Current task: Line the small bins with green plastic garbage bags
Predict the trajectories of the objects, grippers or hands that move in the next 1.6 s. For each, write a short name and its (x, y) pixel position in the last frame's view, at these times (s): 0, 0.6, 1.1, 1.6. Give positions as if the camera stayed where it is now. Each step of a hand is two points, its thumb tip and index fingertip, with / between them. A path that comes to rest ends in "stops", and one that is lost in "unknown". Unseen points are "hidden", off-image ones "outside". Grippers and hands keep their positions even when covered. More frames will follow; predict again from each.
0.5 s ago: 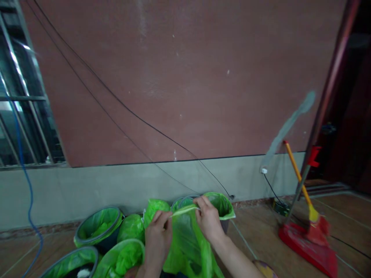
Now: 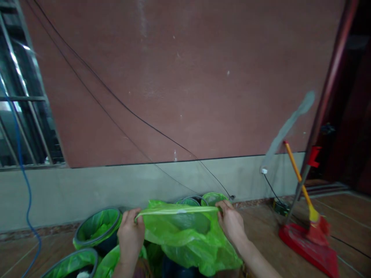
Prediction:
green plastic garbage bag: (187, 234) (163, 227) (155, 241) (166, 244)
dark blue small bin: (179, 268) (179, 268) (191, 264) outside
left hand: (139, 216)/(141, 210) (128, 214)/(131, 214) (134, 214)/(137, 213) (137, 207)/(136, 204)
right hand: (222, 212)/(215, 208) (224, 217)/(218, 218) outside/(174, 275) (206, 249)/(203, 252)

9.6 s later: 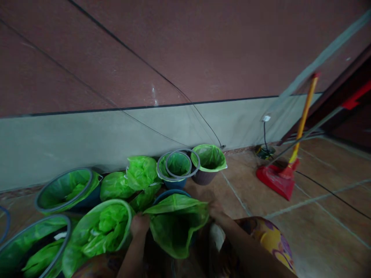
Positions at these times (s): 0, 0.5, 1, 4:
left hand: (144, 214)/(147, 216) (165, 208)/(170, 205) (169, 210)/(172, 206) (161, 194)/(163, 198)

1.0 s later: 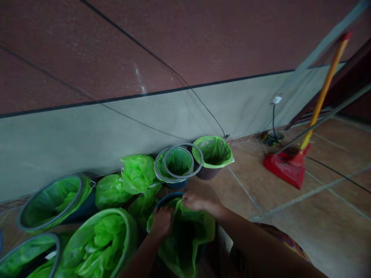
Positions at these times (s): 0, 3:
left hand: (172, 219)/(175, 212) (161, 202)/(163, 205)
right hand: (187, 204)/(186, 207) (191, 193)/(190, 195)

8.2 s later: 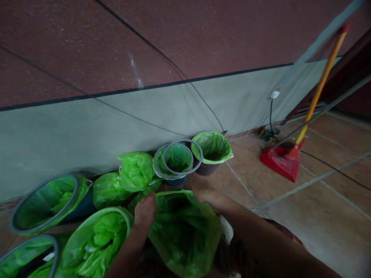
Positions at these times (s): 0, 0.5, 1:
green plastic garbage bag: (184, 232) (185, 232) (176, 228)
left hand: (151, 199)/(153, 200) (160, 199)/(161, 203) (152, 198)/(153, 201)

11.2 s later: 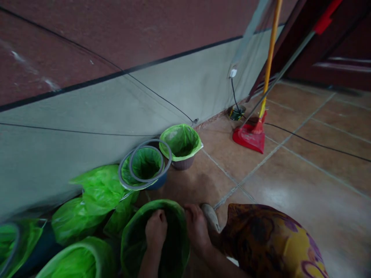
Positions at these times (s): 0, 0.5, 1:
green plastic garbage bag: (155, 239) (157, 248) (161, 237)
dark blue small bin: (155, 242) (157, 249) (161, 240)
left hand: (162, 217)/(165, 213) (152, 209)/(156, 197) (136, 211)/(134, 202)

